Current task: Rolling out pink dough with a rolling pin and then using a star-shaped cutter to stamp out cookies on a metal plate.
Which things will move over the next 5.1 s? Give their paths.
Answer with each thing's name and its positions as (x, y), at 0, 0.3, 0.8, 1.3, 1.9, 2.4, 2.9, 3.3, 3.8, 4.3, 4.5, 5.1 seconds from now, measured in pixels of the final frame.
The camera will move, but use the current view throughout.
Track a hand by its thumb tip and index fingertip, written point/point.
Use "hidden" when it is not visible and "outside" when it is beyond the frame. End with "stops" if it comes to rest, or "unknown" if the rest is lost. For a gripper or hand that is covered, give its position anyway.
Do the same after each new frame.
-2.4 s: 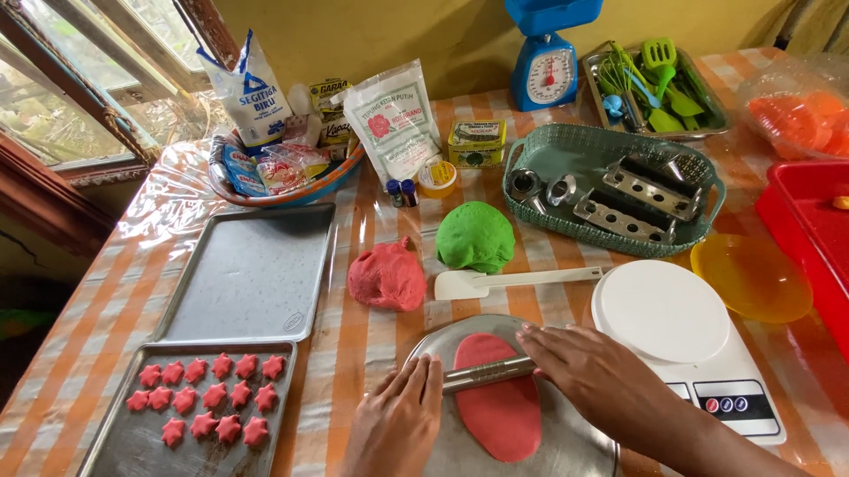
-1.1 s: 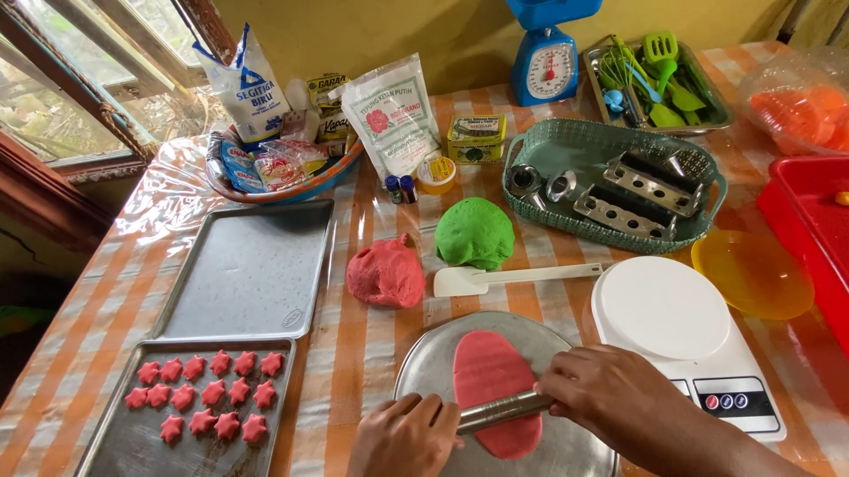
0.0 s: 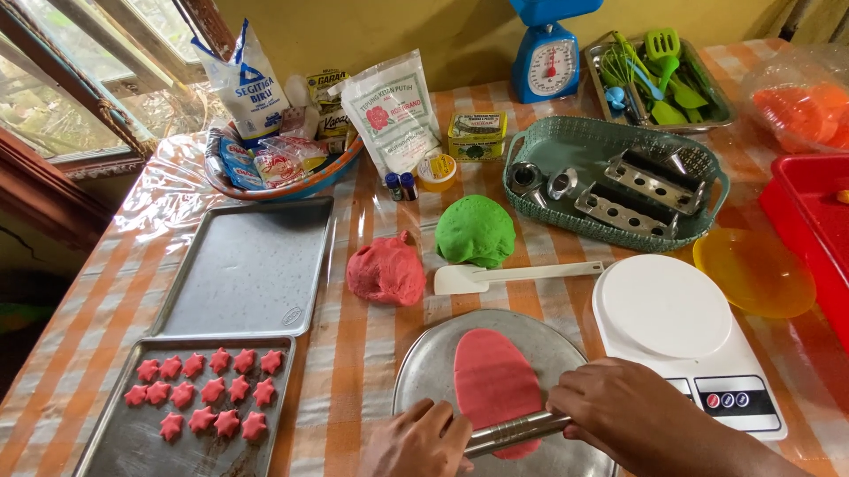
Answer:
steel rolling pin: (513, 432) (510, 434) (515, 449) (513, 434) (508, 420) (504, 407) (502, 394) (498, 387) (498, 382) (497, 378) (493, 373) (486, 362)
left hand: (474, 470)/(460, 436) (469, 464)/(454, 443) (473, 454)/(463, 443) (476, 470)/(455, 432) (465, 464)/(449, 424) (464, 456)/(447, 407) (461, 435)/(445, 393) (452, 406)/(440, 405) (451, 420)/(443, 392) (452, 421)/(440, 392) (447, 401)/(440, 390) (443, 396)/(436, 381)
right hand: (565, 440)/(566, 426) (572, 434)/(539, 405) (573, 450)/(553, 421) (566, 443)/(556, 413) (560, 425)/(553, 403) (556, 424)/(538, 387) (556, 413)/(530, 371) (546, 386)/(530, 370) (555, 380)/(546, 370) (550, 380)/(541, 367) (545, 369)/(535, 360) (533, 355)/(530, 346)

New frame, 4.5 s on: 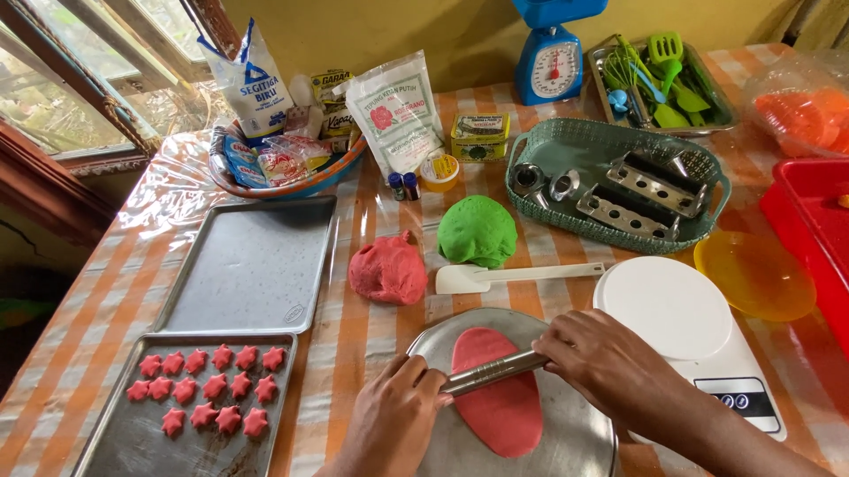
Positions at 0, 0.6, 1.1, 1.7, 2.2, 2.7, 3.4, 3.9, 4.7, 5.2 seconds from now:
steel rolling pin: (494, 372) (487, 362) (486, 355) (493, 364) (491, 357) (489, 347) (483, 334) (490, 349) (491, 364) (493, 374)
left hand: (448, 400)/(440, 389) (444, 395)/(437, 379) (431, 378)/(436, 356) (448, 390)/(443, 375) (446, 384)/(438, 369) (438, 385)/(435, 354) (417, 370)/(428, 328) (429, 382)/(438, 346) (449, 399)/(438, 373) (443, 403)/(439, 390)
right hand: (545, 369)/(535, 359) (534, 355)/(531, 346) (543, 362)/(518, 328) (543, 369)/(529, 346) (538, 355)/(540, 348) (551, 342)/(529, 330) (563, 331)/(521, 306) (554, 338)/(527, 327) (540, 364)/(532, 354) (538, 376)/(523, 358)

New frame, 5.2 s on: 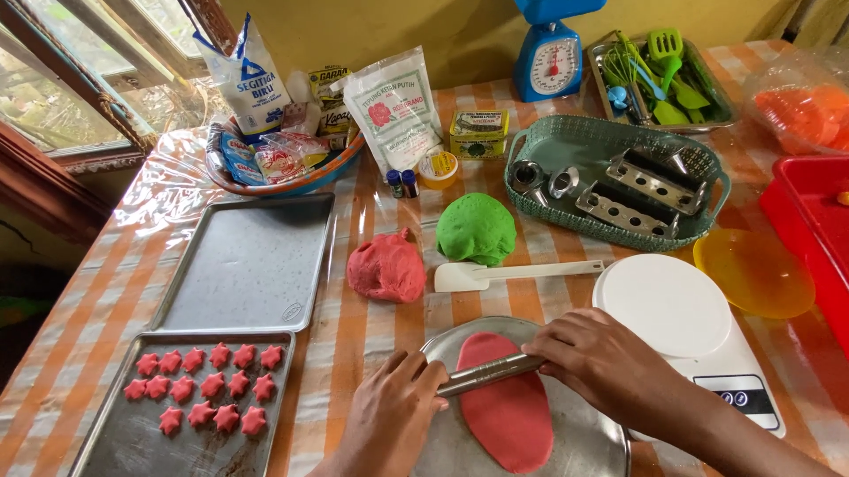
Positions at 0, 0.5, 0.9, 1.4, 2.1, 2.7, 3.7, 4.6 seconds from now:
steel rolling pin: (492, 372) (495, 378) (501, 386) (505, 399) (510, 412) (518, 422) (523, 446) (524, 456)
left hand: (442, 401)/(438, 388) (448, 408)/(449, 387) (464, 424)/(455, 376) (463, 439)/(450, 407) (470, 454)/(464, 412) (490, 466)/(465, 424) (501, 473)/(469, 448) (482, 463)/(464, 458)
right hand: (537, 374)/(522, 356) (542, 377)/(519, 358) (544, 392)/(519, 364) (549, 401)/(554, 391) (562, 416)/(553, 404) (559, 425)/(552, 409) (578, 455)/(562, 431) (566, 462)/(568, 446)

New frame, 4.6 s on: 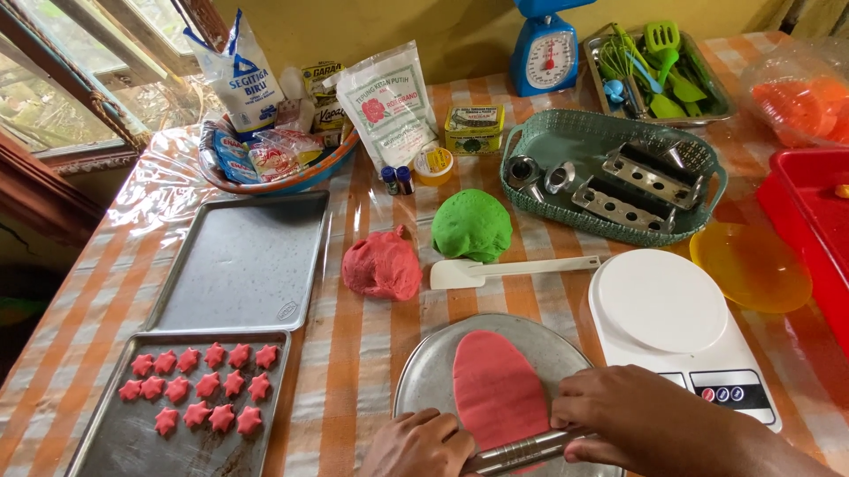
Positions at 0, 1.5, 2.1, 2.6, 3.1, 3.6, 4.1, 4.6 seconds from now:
steel rolling pin: (521, 453) (510, 425) (503, 410) (499, 400) (496, 391) (493, 382) (488, 372) (484, 359)
left hand: (480, 460)/(462, 455) (469, 465)/(448, 431) (460, 445)/(441, 426) (453, 439)/(441, 417) (450, 423)/(430, 412) (448, 424)/(430, 401) (441, 408)/(431, 389) (432, 382)/(429, 353)
right hand: (564, 459)/(566, 442) (566, 434)/(558, 410) (567, 411)/(541, 400) (560, 403)/(536, 385) (550, 395)/(539, 378) (544, 383)/(529, 365) (538, 371)/(524, 354) (572, 369)/(519, 327)

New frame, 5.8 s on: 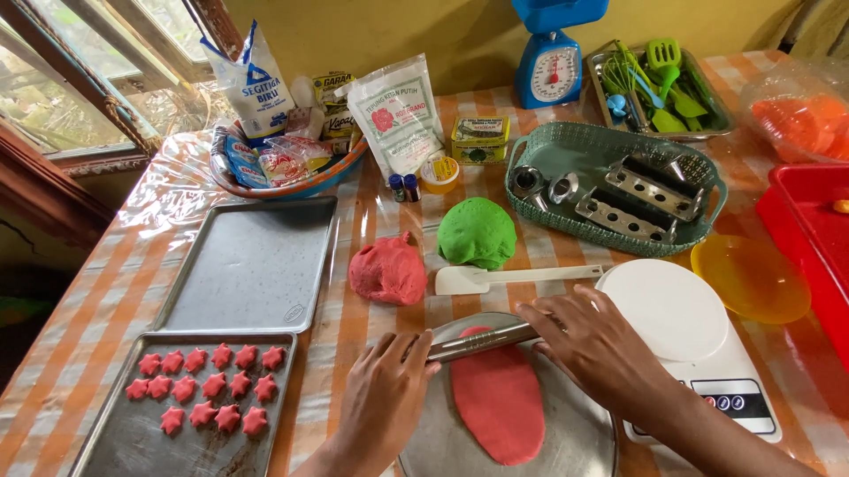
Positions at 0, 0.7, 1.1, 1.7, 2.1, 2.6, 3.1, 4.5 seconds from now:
steel rolling pin: (483, 342) (477, 329) (478, 324) (484, 344) (485, 348) (488, 359) (490, 374) (500, 400)
left hand: (434, 367)/(431, 335) (423, 355)/(426, 325) (424, 350)/(423, 313) (426, 363)/(432, 336) (423, 379)/(439, 341) (443, 378)/(444, 343) (441, 407)/(443, 361) (447, 415)/(447, 406)
right hand: (544, 345)/(519, 308) (560, 331)/(524, 307) (553, 326)/(517, 292) (552, 340)/(525, 320) (557, 345)/(517, 317) (555, 356)/(515, 323) (538, 381)/(527, 363) (575, 398)/(529, 378)

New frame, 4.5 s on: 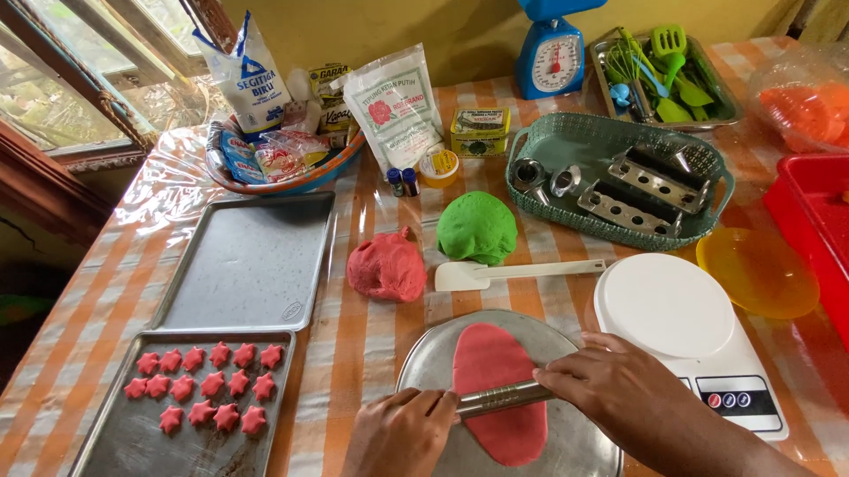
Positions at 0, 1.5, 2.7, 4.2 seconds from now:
steel rolling pin: (501, 399) (514, 435) (524, 468) (508, 417)
left hand: (447, 415)/(448, 405) (481, 474)/(463, 432) (488, 449)/(468, 463) (470, 466)/(453, 400)
right hand: (577, 396)/(531, 376) (569, 448)/(551, 423) (573, 476)/(558, 439) (555, 442)/(541, 393)

